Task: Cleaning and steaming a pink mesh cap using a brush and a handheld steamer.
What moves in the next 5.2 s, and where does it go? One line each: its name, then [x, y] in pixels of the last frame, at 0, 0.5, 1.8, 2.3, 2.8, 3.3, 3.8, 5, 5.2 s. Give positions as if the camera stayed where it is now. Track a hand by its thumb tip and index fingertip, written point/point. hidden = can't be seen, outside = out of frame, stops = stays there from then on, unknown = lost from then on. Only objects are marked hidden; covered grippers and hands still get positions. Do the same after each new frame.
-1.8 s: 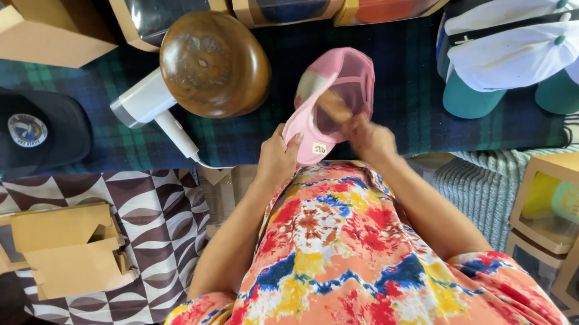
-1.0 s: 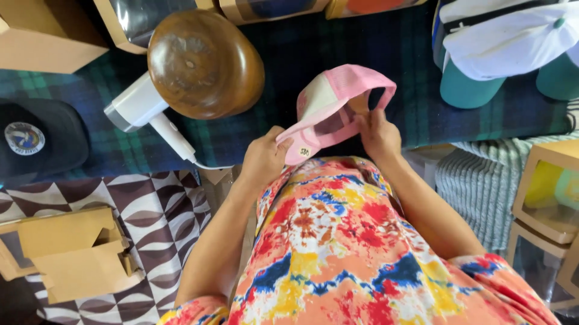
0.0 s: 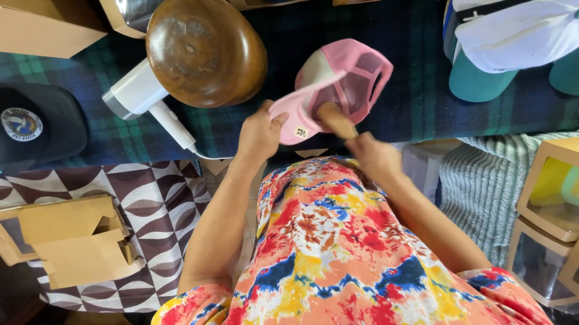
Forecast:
pink and white mesh cap: [335, 90] [335, 92] [361, 69] [347, 79] [349, 67] [354, 75] [365, 69] [364, 79] [360, 84]
wooden brush: [340, 125] [377, 87] [341, 119] [341, 88] [320, 136] [350, 95] [356, 115] [360, 96] [326, 137]
left hand: [284, 113]/[277, 109] [290, 116]/[278, 106] [322, 72]/[315, 68] [319, 70]/[315, 62] [319, 67]/[322, 47] [329, 68]/[331, 61] [344, 65]/[352, 45] [346, 73]/[345, 68] [345, 68]/[342, 65]
right hand: [349, 143]/[364, 147] [376, 104]/[392, 113] [359, 130]/[372, 126] [343, 109]/[358, 104] [337, 153]/[354, 150] [360, 113]/[365, 92] [363, 135]/[377, 134] [361, 113]/[374, 114] [341, 153]/[348, 143]

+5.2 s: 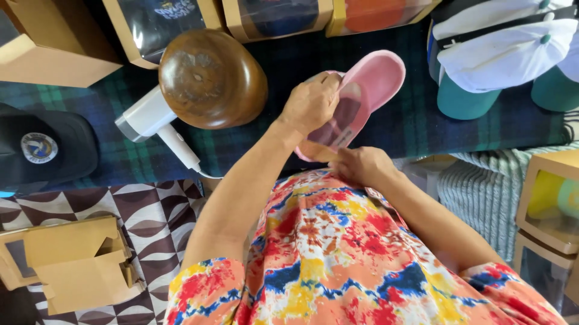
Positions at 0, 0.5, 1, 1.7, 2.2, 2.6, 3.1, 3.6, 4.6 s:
pink and white mesh cap: [353, 103] [354, 96] [341, 93] [334, 86] [349, 89] [345, 101] [337, 103] [343, 107] [325, 89]
wooden brush: [324, 153] [357, 105] [339, 154] [367, 110] [385, 92] [319, 123] [343, 114] [348, 111] [335, 125]
left hand: [339, 89]/[336, 87] [337, 86]/[333, 83] [315, 78]/[311, 79] [294, 114]/[285, 76] [305, 91]/[300, 82] [314, 143]/[306, 139] [310, 146]/[308, 146] [308, 151]/[307, 149] [307, 140]/[306, 130]
right hand: [339, 168]/[345, 159] [363, 125]/[377, 127] [355, 165]/[362, 162] [377, 129]/[387, 120] [394, 115]/[403, 104] [331, 139]/[331, 124] [364, 138]/[356, 127] [351, 134]/[356, 114] [358, 147]/[353, 137]

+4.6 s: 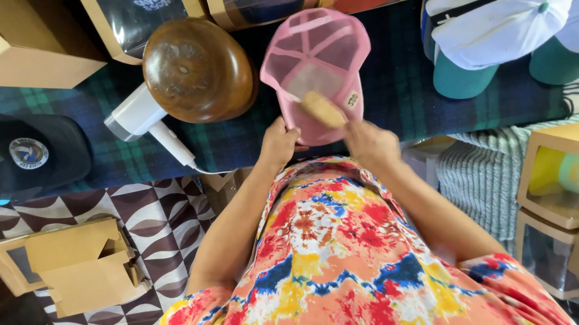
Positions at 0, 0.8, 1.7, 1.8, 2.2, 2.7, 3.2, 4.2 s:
pink and white mesh cap: [317, 76] [320, 75] [322, 81] [329, 88] [334, 97] [330, 94] [319, 95] [323, 88]
wooden brush: [329, 113] [370, 106] [335, 93] [320, 98] [326, 111] [327, 111] [336, 107] [321, 122]
left hand: [302, 131]/[300, 120] [298, 124]/[299, 128] [291, 127]/[277, 115] [292, 136]/[290, 131] [289, 129]/[293, 120] [294, 131]/[290, 127] [282, 129]/[275, 122] [284, 119]/[274, 110]
right hand: [354, 135]/[349, 124] [377, 127]/[387, 126] [350, 110]/[358, 110] [335, 121]/[340, 112] [333, 128]/[339, 124] [337, 131]/[342, 127] [356, 136]/[358, 129] [332, 143]/[343, 141]

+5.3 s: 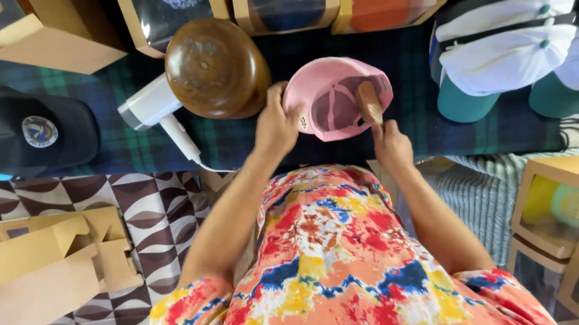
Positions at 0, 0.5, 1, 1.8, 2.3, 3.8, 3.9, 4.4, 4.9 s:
pink and white mesh cap: [335, 97] [342, 94] [338, 103] [345, 97] [357, 127] [357, 120] [352, 123] [358, 116] [349, 85]
wooden brush: [371, 105] [326, 129] [325, 137] [381, 122] [320, 134] [336, 115] [366, 76] [342, 110] [346, 129]
left hand: [300, 100]/[287, 84] [317, 84]/[314, 72] [321, 85]/[316, 79] [303, 76]/[294, 78] [313, 139]/[301, 127] [315, 151]/[303, 127] [316, 150]/[304, 128] [310, 101]/[314, 97] [304, 110]/[297, 100]
right hand: [375, 125]/[385, 131] [334, 148]/[345, 141] [347, 155]/[354, 143] [395, 145]/[404, 142] [337, 132]/[339, 142] [358, 131]/[363, 125] [372, 102]/[379, 107] [356, 127]/[367, 128] [373, 140]/[367, 134]

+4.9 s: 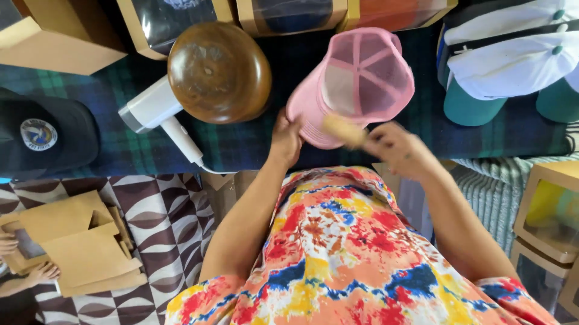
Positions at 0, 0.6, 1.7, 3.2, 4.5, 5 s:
pink and white mesh cap: [351, 87] [349, 91] [314, 94] [213, 85] [281, 112] [290, 112]
wooden brush: [349, 134] [336, 114] [389, 118] [383, 100] stops
round wooden hat block: [219, 73] [219, 73] [219, 73] [212, 58] [288, 95] hidden
left hand: [306, 112]/[298, 102] [304, 137]/[305, 126] [275, 136]/[278, 123] [158, 52]/[153, 39] [231, 73]/[241, 63] [256, 142]/[257, 137]
right hand: [376, 146]/[370, 139] [342, 136]/[346, 128] [390, 137]/[392, 134] [185, 14]/[193, 7] [302, 72]/[295, 51] [325, 146]/[327, 134]

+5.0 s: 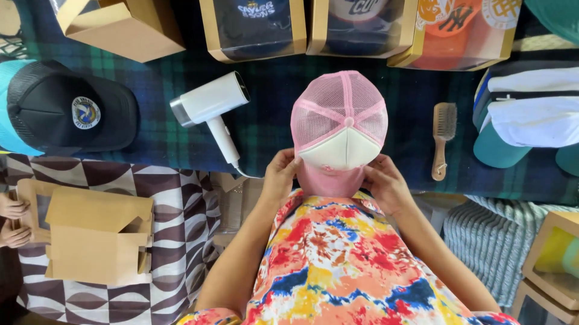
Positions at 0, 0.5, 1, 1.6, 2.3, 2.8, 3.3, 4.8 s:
wooden brush: [442, 138] [442, 138] [443, 132] [354, 126] [333, 118] [357, 78] [353, 124] [352, 120]
left hand: [302, 156]/[302, 151] [297, 154]/[298, 154] [300, 172]/[301, 170] [301, 171]/[300, 170] [351, 169]/[362, 163] stops
right hand: [366, 169]/[368, 157] [359, 168]/[360, 158] [431, 152]/[444, 146] [386, 145]/[382, 140] [366, 137]/[365, 130] [381, 102]/[379, 100] [380, 151]/[368, 139] [381, 153]/[365, 144]

